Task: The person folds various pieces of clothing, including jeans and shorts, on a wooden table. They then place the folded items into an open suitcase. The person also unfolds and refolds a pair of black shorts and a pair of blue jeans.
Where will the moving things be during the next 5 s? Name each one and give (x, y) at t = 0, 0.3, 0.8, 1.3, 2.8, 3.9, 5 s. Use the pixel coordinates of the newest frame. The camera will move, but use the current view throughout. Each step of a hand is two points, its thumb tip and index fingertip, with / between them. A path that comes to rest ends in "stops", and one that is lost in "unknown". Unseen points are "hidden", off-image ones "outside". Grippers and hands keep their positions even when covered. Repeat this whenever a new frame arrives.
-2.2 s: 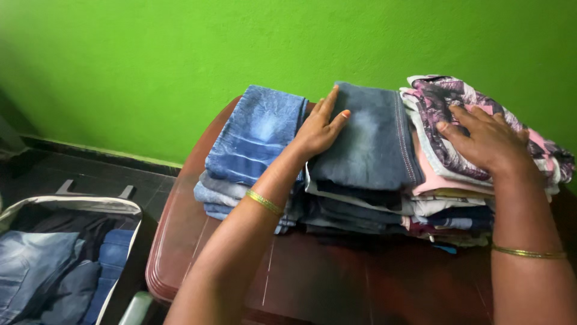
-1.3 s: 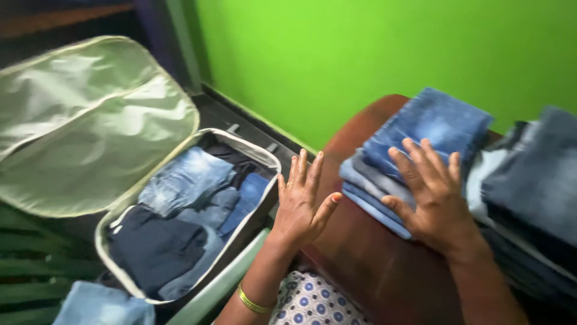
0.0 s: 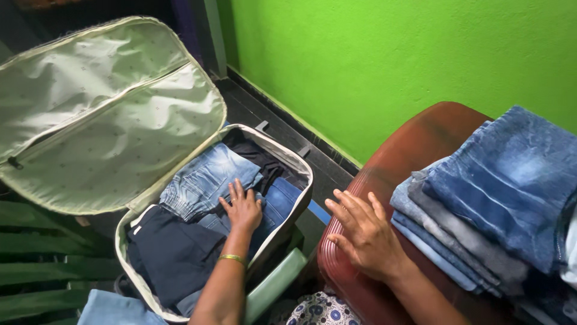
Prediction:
light blue faded denim shorts: (207, 181) (207, 181) (202, 179) (199, 181) (291, 221) outside outside
left hand: (260, 201)/(251, 192) (259, 199)/(242, 184) (237, 190)/(225, 179) (223, 192)/(212, 170) (265, 239)/(241, 189) outside outside
right hand: (330, 237)/(330, 201) (329, 235)/(331, 201) (329, 237)/(332, 201) (327, 237)/(330, 203) (336, 277)/(366, 188) unknown

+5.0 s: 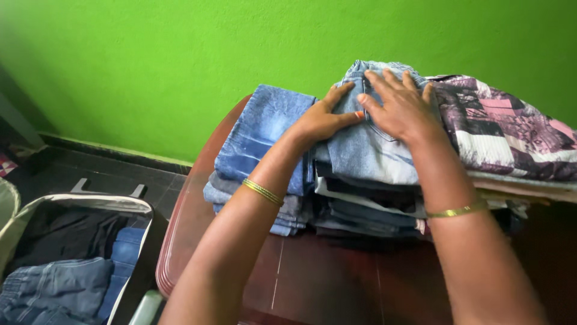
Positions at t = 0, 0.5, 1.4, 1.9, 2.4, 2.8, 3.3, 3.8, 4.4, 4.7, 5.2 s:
left hand: (361, 118)/(350, 83) (360, 109)/(357, 86) (341, 122)/(342, 100) (343, 125)/(344, 101) (336, 121)/(333, 100) (326, 169)/(322, 167) (353, 174)/(342, 167) (360, 146)/(354, 134) (390, 131)/(374, 107) (409, 117)/(396, 75) (398, 121)/(381, 85)
right hand: (360, 98)/(370, 73) (359, 93)/(374, 76) (360, 88)/(371, 67) (364, 92)/(379, 75) (353, 121)/(366, 96) (361, 124)/(371, 99) (361, 126)/(373, 99) (365, 127)/(377, 99) (430, 122)/(434, 100) (458, 105)/(470, 83) (481, 133)/(496, 108)

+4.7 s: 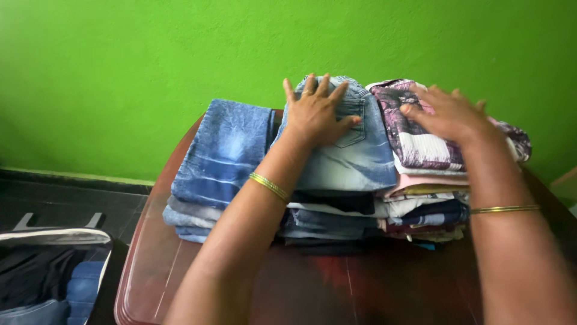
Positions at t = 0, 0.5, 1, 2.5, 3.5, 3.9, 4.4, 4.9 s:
left hand: (358, 122)/(343, 82) (351, 125)/(332, 92) (357, 127)/(338, 91) (257, 133)/(242, 111) (306, 170)/(285, 139) (306, 214)/(279, 146) (310, 175)/(309, 134) (304, 166)/(308, 133)
right hand: (401, 107)/(411, 85) (425, 130)/(436, 106) (401, 131)/(413, 106) (300, 122)/(314, 96) (296, 120)/(311, 91) (317, 147)/(326, 124) (324, 205)/(320, 197) (312, 195)/(306, 182)

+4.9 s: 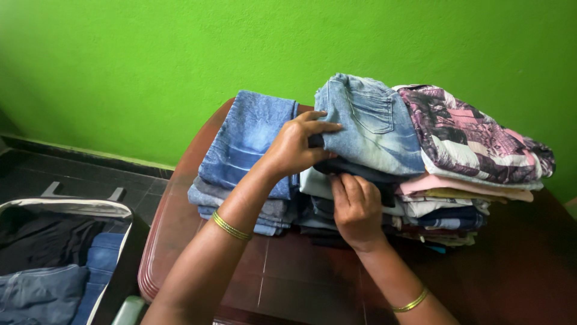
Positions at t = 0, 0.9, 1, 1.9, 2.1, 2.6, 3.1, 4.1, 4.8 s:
left hand: (332, 158)/(339, 126) (310, 167)/(342, 134) (310, 168)/(343, 131) (320, 153)/(347, 119) (315, 157)/(346, 122) (315, 178)/(344, 141) (365, 135)/(355, 101) (362, 123)/(351, 89) (372, 136)/(361, 93)
right hand: (338, 186)/(333, 173) (339, 190)/(335, 176) (340, 191)/(335, 175) (343, 190)/(338, 173) (345, 189)/(341, 177) (345, 207)/(345, 199) (367, 133)/(378, 110) (366, 137)/(379, 119) (427, 138)/(443, 115)

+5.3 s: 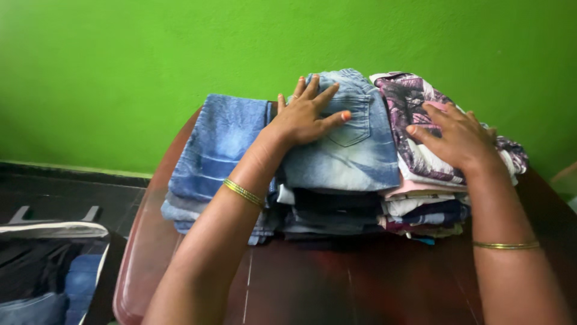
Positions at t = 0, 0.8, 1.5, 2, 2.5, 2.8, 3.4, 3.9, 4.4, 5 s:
left hand: (351, 121)/(336, 84) outside outside outside outside outside outside outside outside outside/(141, 323)
right hand: (410, 128)/(426, 103) (293, 162)/(236, 143) (106, 220)/(59, 242) (103, 249)/(70, 272) (92, 262)/(61, 286) (89, 266)/(62, 288) (82, 277)/(59, 294) (61, 299)/(43, 292) outside outside/(196, 309)

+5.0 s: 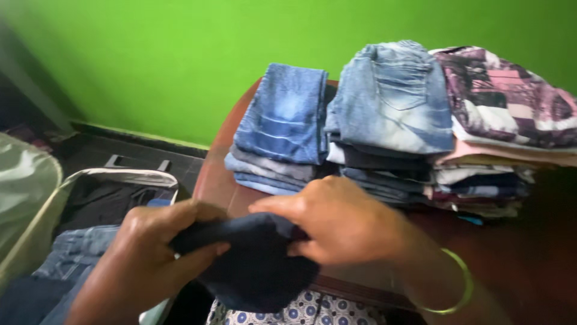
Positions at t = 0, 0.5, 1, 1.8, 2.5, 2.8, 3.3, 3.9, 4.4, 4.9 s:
dark navy shorts: (252, 259) (546, 223) outside (537, 74) (515, 78) stops
left hand: (221, 254)/(221, 219) (411, 197)/(403, 185) outside (479, 116)/(492, 91) (445, 101)/(431, 65) (442, 103)/(429, 66) (442, 104)/(429, 67) (443, 103)/(431, 66) (408, 108)/(399, 64) (210, 186)/(221, 139)
right hand: (297, 254)/(261, 214) (528, 236)/(488, 195) outside outside/(544, 103) (503, 49)/(512, 32) (484, 79)/(494, 61) (489, 66)/(495, 52) (468, 97)/(479, 71) (429, 105)/(437, 62) (340, 154)/(312, 108)

